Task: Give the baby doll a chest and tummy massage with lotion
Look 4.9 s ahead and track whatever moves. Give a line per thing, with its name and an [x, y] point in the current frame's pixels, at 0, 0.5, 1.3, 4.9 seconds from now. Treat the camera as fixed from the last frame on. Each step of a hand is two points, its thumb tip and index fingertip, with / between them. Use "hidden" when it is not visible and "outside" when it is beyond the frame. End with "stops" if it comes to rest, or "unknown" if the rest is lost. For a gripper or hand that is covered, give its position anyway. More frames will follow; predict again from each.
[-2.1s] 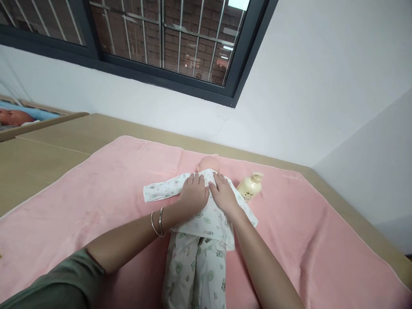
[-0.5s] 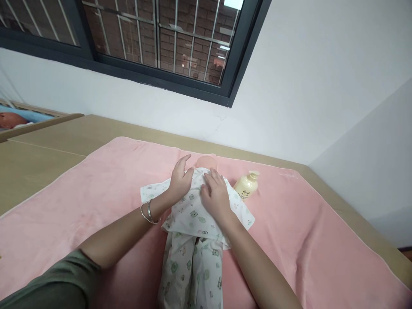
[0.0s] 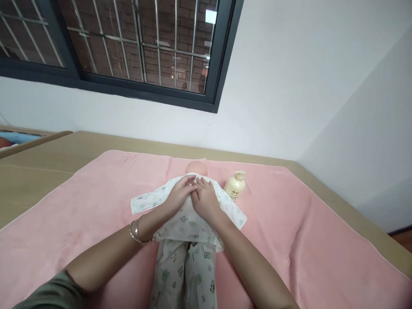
left hand: [192, 184]/[197, 176] [237, 176]/[239, 167] [212, 165]/[230, 168] [187, 177]/[191, 165]
right hand: [193, 188]/[189, 180] [245, 163]/[241, 155] [220, 168]/[225, 161] [167, 237]/[173, 190]

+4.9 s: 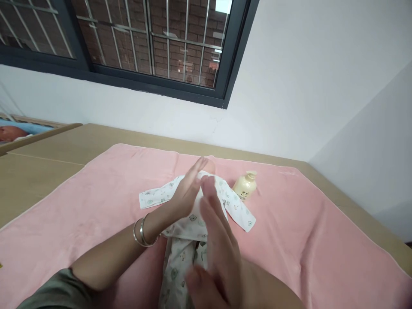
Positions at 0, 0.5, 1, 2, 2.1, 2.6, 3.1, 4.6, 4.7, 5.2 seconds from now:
left hand: [201, 177]/[203, 164] [191, 175]/[196, 176] [192, 177]/[196, 175] [196, 181]/[200, 177] [197, 181]/[199, 177] [197, 183]/[198, 178] [199, 189]/[200, 180] [197, 182]/[198, 183] [198, 186]/[197, 183] [198, 182]/[198, 181]
right hand: [184, 242]/[194, 194] [197, 187]/[191, 179] [194, 189]/[192, 178] [199, 190]/[204, 180] [201, 188]/[203, 181] [204, 188]/[207, 183] [209, 180]/[210, 181] [201, 188]/[202, 183] [205, 183]/[204, 182] [202, 189]/[202, 181]

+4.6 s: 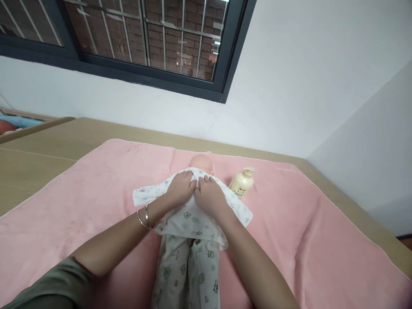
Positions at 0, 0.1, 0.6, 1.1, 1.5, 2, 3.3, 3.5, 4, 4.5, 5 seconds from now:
right hand: [197, 185]/[198, 180] [202, 180]/[201, 179] [198, 186]/[198, 177] [200, 181]/[204, 173] [201, 180]/[202, 172] [196, 187]/[198, 178] [198, 182]/[203, 173] [195, 188]/[200, 176] [203, 178]/[207, 172] [202, 178]/[209, 173] [201, 182]/[206, 174]

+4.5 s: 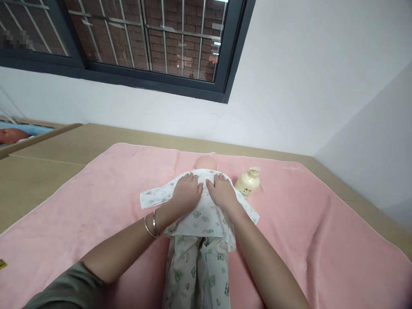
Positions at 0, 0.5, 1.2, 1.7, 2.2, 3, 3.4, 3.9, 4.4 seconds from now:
right hand: [208, 179]/[214, 174] [206, 184]/[211, 176] [203, 187]/[207, 177] [201, 187]/[206, 177] [203, 186]/[207, 177] [205, 187]/[208, 177] [202, 186]/[208, 175] [208, 188]/[210, 185] [208, 182]/[212, 176]

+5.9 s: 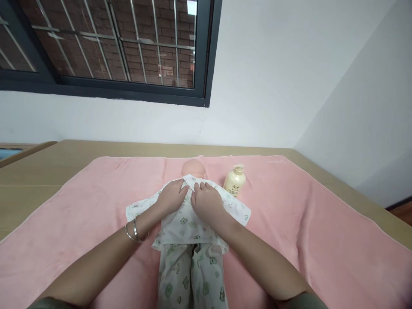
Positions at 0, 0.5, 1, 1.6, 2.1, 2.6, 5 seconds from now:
left hand: [186, 185]/[187, 187] [185, 187]/[189, 180] [183, 187]/[187, 181] [183, 187]/[187, 181] [206, 205]/[205, 191] [212, 156]/[229, 158] [131, 231]/[171, 192]
right hand: [193, 191]/[195, 184] [193, 187]/[194, 177] [191, 188]/[190, 176] [190, 189]/[187, 179] [232, 166]/[232, 155] [231, 173]/[228, 170] outside/[122, 302]

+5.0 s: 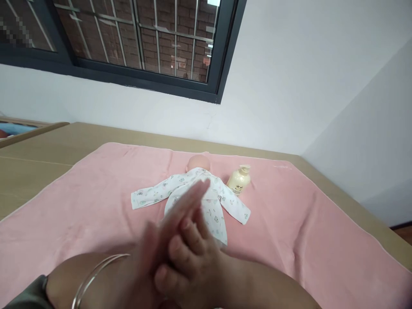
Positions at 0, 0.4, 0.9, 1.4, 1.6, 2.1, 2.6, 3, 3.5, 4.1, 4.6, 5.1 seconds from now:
left hand: [148, 214]/[183, 183] [169, 159]/[179, 151] [192, 175]/[195, 170] [189, 173]/[193, 169] [190, 176]/[193, 170] [191, 177]/[193, 171] [193, 180]/[191, 173] [194, 181]/[191, 172] [193, 179]/[194, 177] [193, 180]/[195, 177] [194, 186]/[196, 176] [193, 180]/[192, 174]
right hand: [147, 307]/[130, 277] [181, 217]/[169, 204] [197, 183]/[198, 173] [200, 182]/[203, 172] [192, 192]/[189, 179] [194, 191]/[194, 179] [202, 179]/[207, 172] [199, 184]/[204, 175] [200, 182]/[203, 174] [199, 184]/[203, 176] [202, 180]/[204, 174] [200, 180]/[204, 176]

